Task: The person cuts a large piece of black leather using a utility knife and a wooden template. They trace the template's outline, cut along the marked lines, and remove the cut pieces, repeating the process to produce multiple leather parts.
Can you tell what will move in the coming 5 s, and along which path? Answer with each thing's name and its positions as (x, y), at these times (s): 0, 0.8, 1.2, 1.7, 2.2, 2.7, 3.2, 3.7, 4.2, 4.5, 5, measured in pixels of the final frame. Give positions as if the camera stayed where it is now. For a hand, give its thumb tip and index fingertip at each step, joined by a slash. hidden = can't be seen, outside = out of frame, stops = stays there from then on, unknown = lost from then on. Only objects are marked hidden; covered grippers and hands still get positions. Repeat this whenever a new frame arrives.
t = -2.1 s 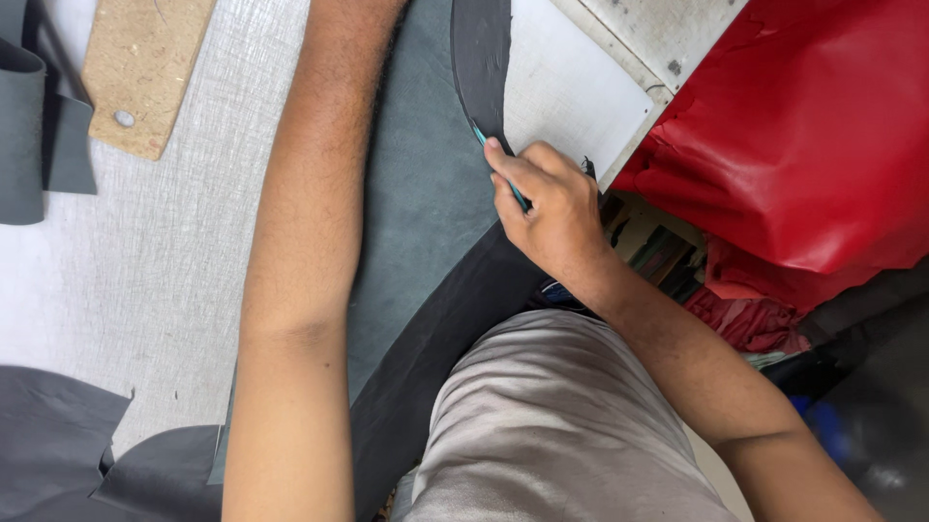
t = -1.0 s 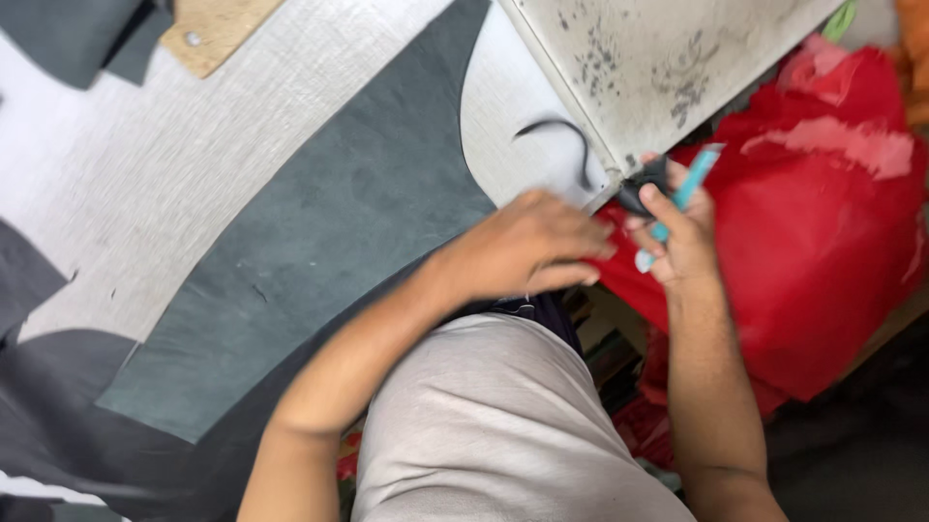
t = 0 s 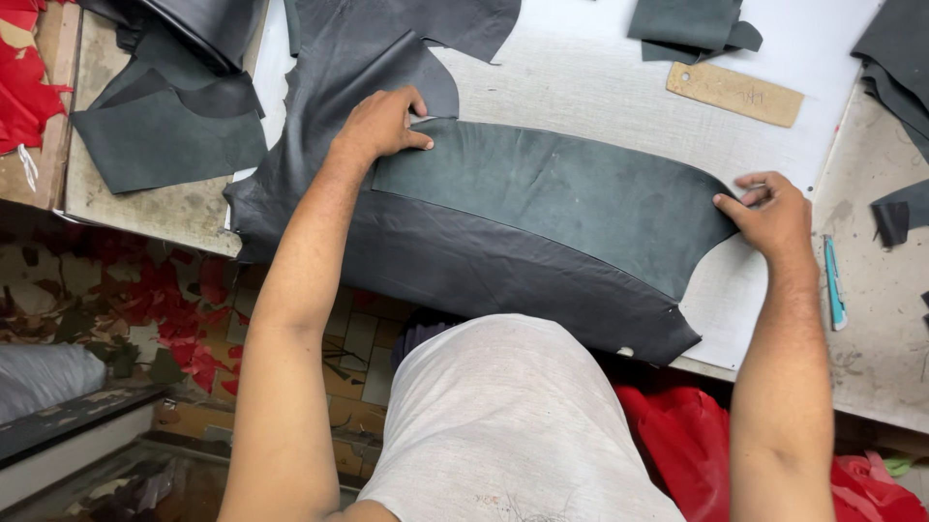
teal utility knife: (835, 283) (835, 283) (835, 283) (864, 274) (534, 153) (777, 163) (803, 111) (566, 160) (567, 184) (461, 163) (638, 160)
flat wooden template: (734, 94) (734, 94) (734, 94) (734, 94) (734, 94) (734, 94) (751, 94) (490, 171) (469, 175) stops
long grey-green leather panel: (552, 196) (598, 174) (575, 189) (585, 199) (564, 208) (556, 212) (661, 243) (632, 245) stops
long black leather panel: hidden (562, 114) (531, 130) (584, 185) stops
left hand: (428, 148)/(418, 115) (435, 142)/(414, 81) (429, 152)/(394, 105) (420, 193)/(396, 164) (449, 222)/(422, 190) (461, 220)/(434, 186) (499, 266)/(508, 235) (470, 211)/(474, 188) (471, 212)/(471, 190) stops
right hand: (721, 203)/(745, 185) (640, 245)/(670, 204) (686, 245)/(708, 215) (856, 284)/(878, 268) (552, 167)/(550, 148) (756, 185)/(773, 178) (763, 132)/(789, 107) (543, 175)/(550, 153) (547, 185)/(548, 167) (478, 170)/(461, 151) (552, 172)/(515, 149)

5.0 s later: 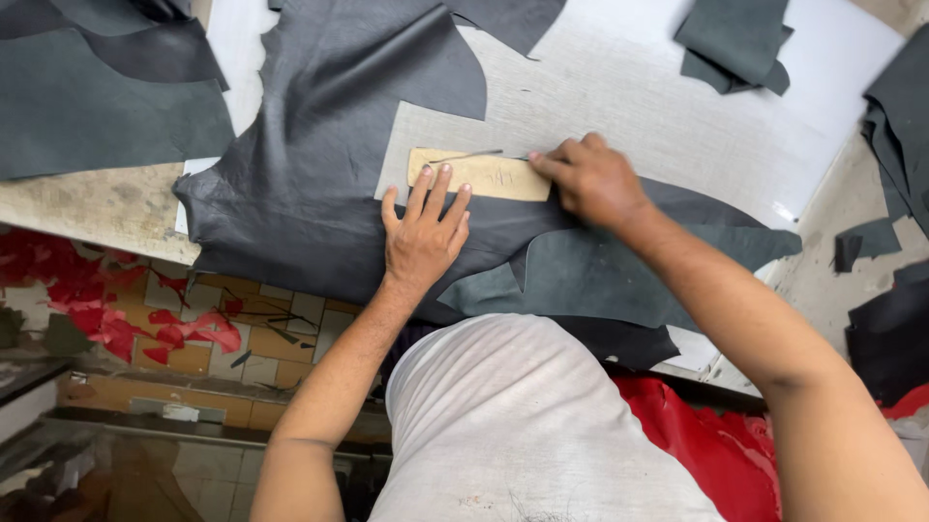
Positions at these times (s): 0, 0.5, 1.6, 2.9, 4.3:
teal utility knife: (649, 185) (792, 206) (870, 301) stops
long grey-green leather panel: (617, 273) (617, 273) (508, 307) (580, 220) (260, 214)
long black leather panel: (581, 215) (581, 215) (581, 215) (599, 157) (278, 168)
left hand: (466, 220)/(466, 191) (510, 206)/(498, 180) (411, 356)/(411, 344) (452, 173)/(430, 155) (197, 193)/(101, 150)
right hand: (565, 185)/(532, 154) (787, 214)/(788, 196) (591, 319)/(594, 289) (742, 233)/(764, 222) (766, 204)/(774, 190)

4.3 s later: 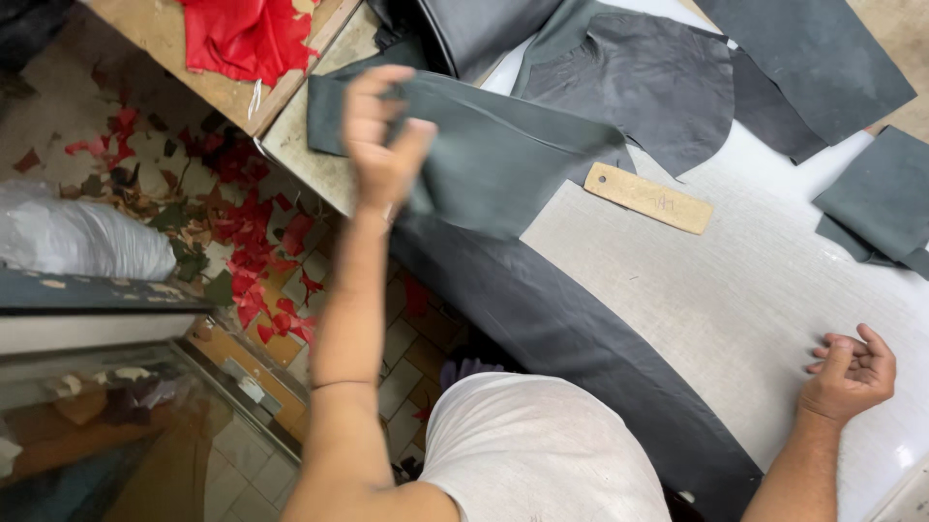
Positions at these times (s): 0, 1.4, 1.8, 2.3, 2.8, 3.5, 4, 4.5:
flat wooden template: (649, 199) (732, 276) (845, 206) stops
long grey-green leather panel: (472, 145) (427, 73) stops
large black leather hide: (501, 290) (526, 218) (547, 266) (526, 271) (648, 270) (626, 276) (628, 274) (610, 276)
left hand: (426, 134)/(403, 85) (744, 292)/(748, 271) (695, 162)/(724, 108) (388, 25)/outside outside (494, 219)/(499, 191) (506, 293)/(506, 289) (507, 329)/(511, 308)
right hand: (841, 345)/(851, 335) (715, 490)/(759, 499) (725, 487)/(747, 500) (818, 502)/(828, 518) (921, 411)/outside (782, 480)/(788, 488) (649, 443)/(666, 435) (666, 450)/(679, 448)

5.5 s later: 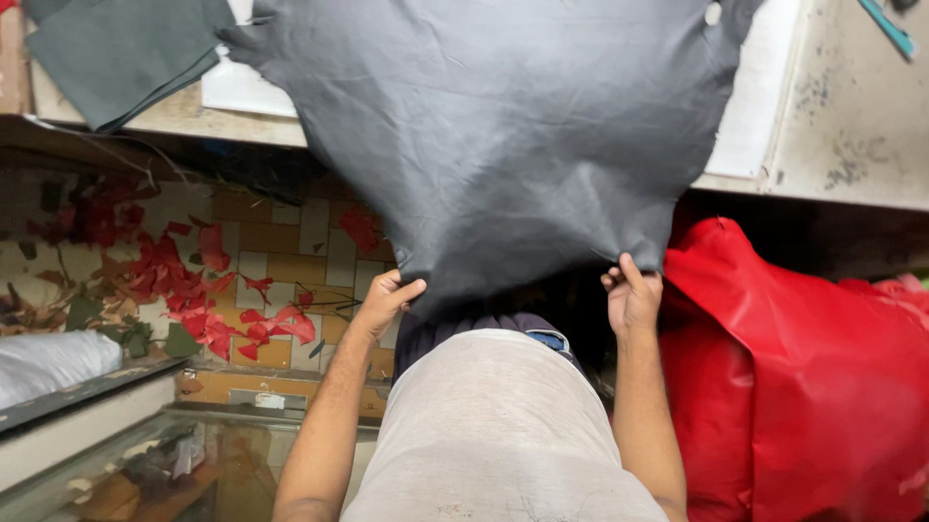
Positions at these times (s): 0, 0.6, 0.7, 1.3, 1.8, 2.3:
large black leather hide: (501, 123) (482, 89) (490, 89) (483, 100) (375, 279) (487, 120)
left hand: (426, 283)/(428, 281) (391, 213)/(407, 205) (401, 226)/(412, 220) (396, 243)/(392, 233) (257, 241)/(267, 237) (171, 29)/(181, 21)
right hand: (627, 258)/(639, 252) (473, 181)/(465, 161) (436, 90)/(423, 62) outside (632, 220)/(603, 199) outside

